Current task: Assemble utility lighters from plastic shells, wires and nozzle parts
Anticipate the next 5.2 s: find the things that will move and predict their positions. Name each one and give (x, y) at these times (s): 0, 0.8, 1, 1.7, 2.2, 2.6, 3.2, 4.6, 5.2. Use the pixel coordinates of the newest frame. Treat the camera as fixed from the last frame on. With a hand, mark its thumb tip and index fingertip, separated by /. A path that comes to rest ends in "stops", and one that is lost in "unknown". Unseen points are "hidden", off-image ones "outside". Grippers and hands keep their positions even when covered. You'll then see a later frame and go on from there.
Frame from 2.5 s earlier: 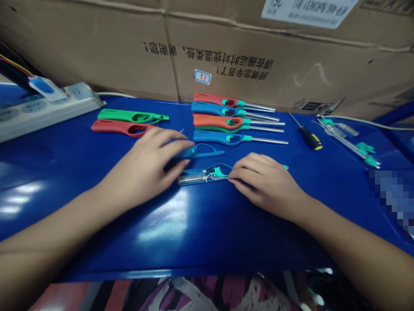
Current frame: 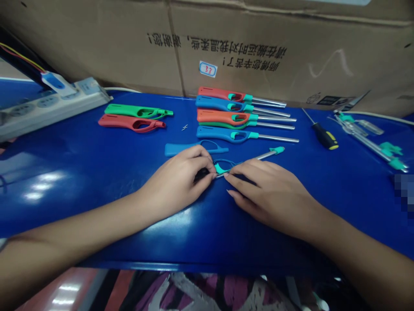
left hand: (211, 173)/(215, 177) (213, 174)/(215, 176) (213, 174)/(215, 176) (214, 176)/(215, 178) (215, 180)/(217, 181) (215, 181)/(218, 182) (215, 180)/(221, 179) (215, 180)/(220, 180) (218, 181)/(225, 179)
right hand: (231, 192)/(226, 180) (238, 172)/(234, 170) (236, 173)/(234, 170) (236, 176)/(233, 174) (235, 178)/(237, 177) (236, 177)/(236, 178) (239, 177)/(235, 180) (237, 184)/(228, 182) (236, 182)/(228, 184)

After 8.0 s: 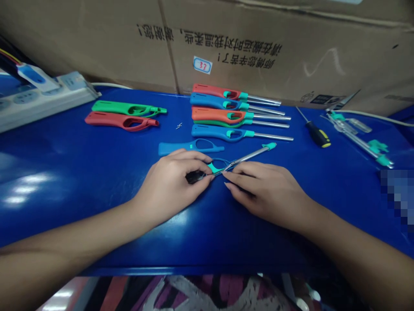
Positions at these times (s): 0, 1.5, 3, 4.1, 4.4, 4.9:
right hand: (230, 185)/(222, 177) (232, 184)/(226, 185) (232, 185)/(222, 181) stops

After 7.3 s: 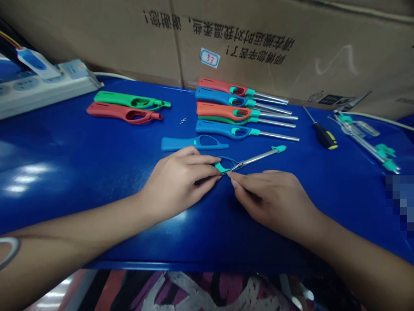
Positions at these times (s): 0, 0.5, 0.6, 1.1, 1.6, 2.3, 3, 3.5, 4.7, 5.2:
blue plastic lighter shell half: (194, 143) (194, 143) (194, 143) (194, 143) (194, 143) (194, 143) (194, 143) (194, 143) (189, 147) (206, 151)
left hand: (216, 177)/(221, 176) (217, 177)/(220, 176) (217, 177)/(220, 176) (217, 177)/(220, 177) (217, 177)/(221, 176) (219, 176)/(223, 176) (219, 176)/(224, 173) (217, 174)/(225, 166) (181, 159)/(183, 143) (192, 154)/(195, 145)
right hand: (235, 185)/(225, 177) (235, 184)/(225, 175) (235, 184)/(225, 175) (235, 185)/(226, 176) (236, 183)/(226, 178) (236, 181)/(229, 184) (241, 175)/(236, 175) (241, 175)/(235, 176) (257, 155)/(245, 144) (248, 169)/(247, 125)

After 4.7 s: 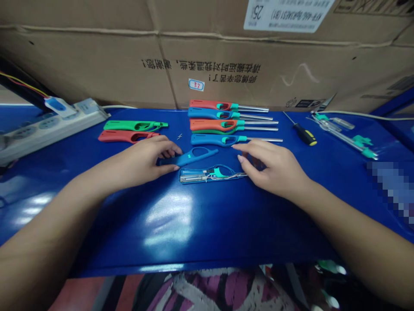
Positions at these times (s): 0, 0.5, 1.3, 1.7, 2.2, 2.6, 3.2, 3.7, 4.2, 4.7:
blue plastic lighter shell half: (186, 158) (200, 159) (208, 174) (208, 175) (209, 175) (213, 170) (214, 166) (214, 167) (206, 165) (215, 173)
blue lighter body with teal trigger and metal nozzle: (219, 175) (219, 175) (219, 176) (219, 176) (220, 175) (223, 172) (225, 169) (225, 170) (218, 165) (226, 172)
left hand: (180, 169)/(181, 155) (188, 163)/(190, 156) (192, 183)/(200, 171) (192, 183)/(199, 173) (195, 184)/(202, 172) (196, 180)/(202, 165) (201, 175)/(202, 166) (205, 178)/(204, 170) (209, 171)/(197, 176) (210, 187)/(211, 178)
right hand: (243, 158)/(233, 150) (236, 170)/(227, 136) (220, 181)/(216, 164) (220, 181)/(215, 164) (221, 182)/(217, 163) (226, 179)/(220, 159) (232, 173)/(228, 160) (232, 174)/(233, 168) (232, 178)/(230, 152) (236, 175)/(229, 168)

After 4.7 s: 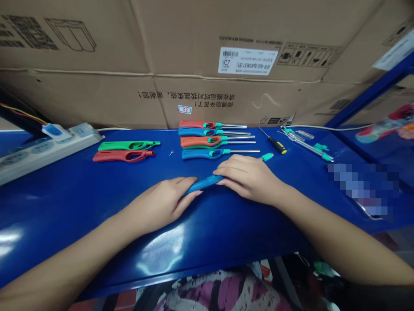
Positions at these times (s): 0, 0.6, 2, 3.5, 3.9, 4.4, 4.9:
blue plastic lighter shell half: (204, 183) (179, 166) (195, 191) (208, 188) (200, 190) (202, 187) (206, 184)
blue lighter body with teal trigger and metal nozzle: (213, 181) (191, 164) (204, 191) (219, 187) (212, 189) (214, 187) (217, 183)
black and yellow screwdriver: (274, 143) (274, 143) hidden (280, 116) (191, 151) (201, 147) (230, 153)
tiny silver screw: hidden hidden hidden hidden hidden (154, 155) (185, 157)
left hand: (200, 195)/(201, 188) (174, 174)/(171, 170) (196, 198)/(184, 205) (195, 196)/(199, 182) (193, 199)/(199, 184) (191, 195)/(198, 179) (184, 166)/(194, 165)
right hand: (221, 183)/(215, 178) (236, 159)/(234, 152) (217, 193)/(217, 189) (273, 115)/(267, 112) (179, 150)/(177, 153) (199, 140)/(192, 146) (239, 144)/(229, 149)

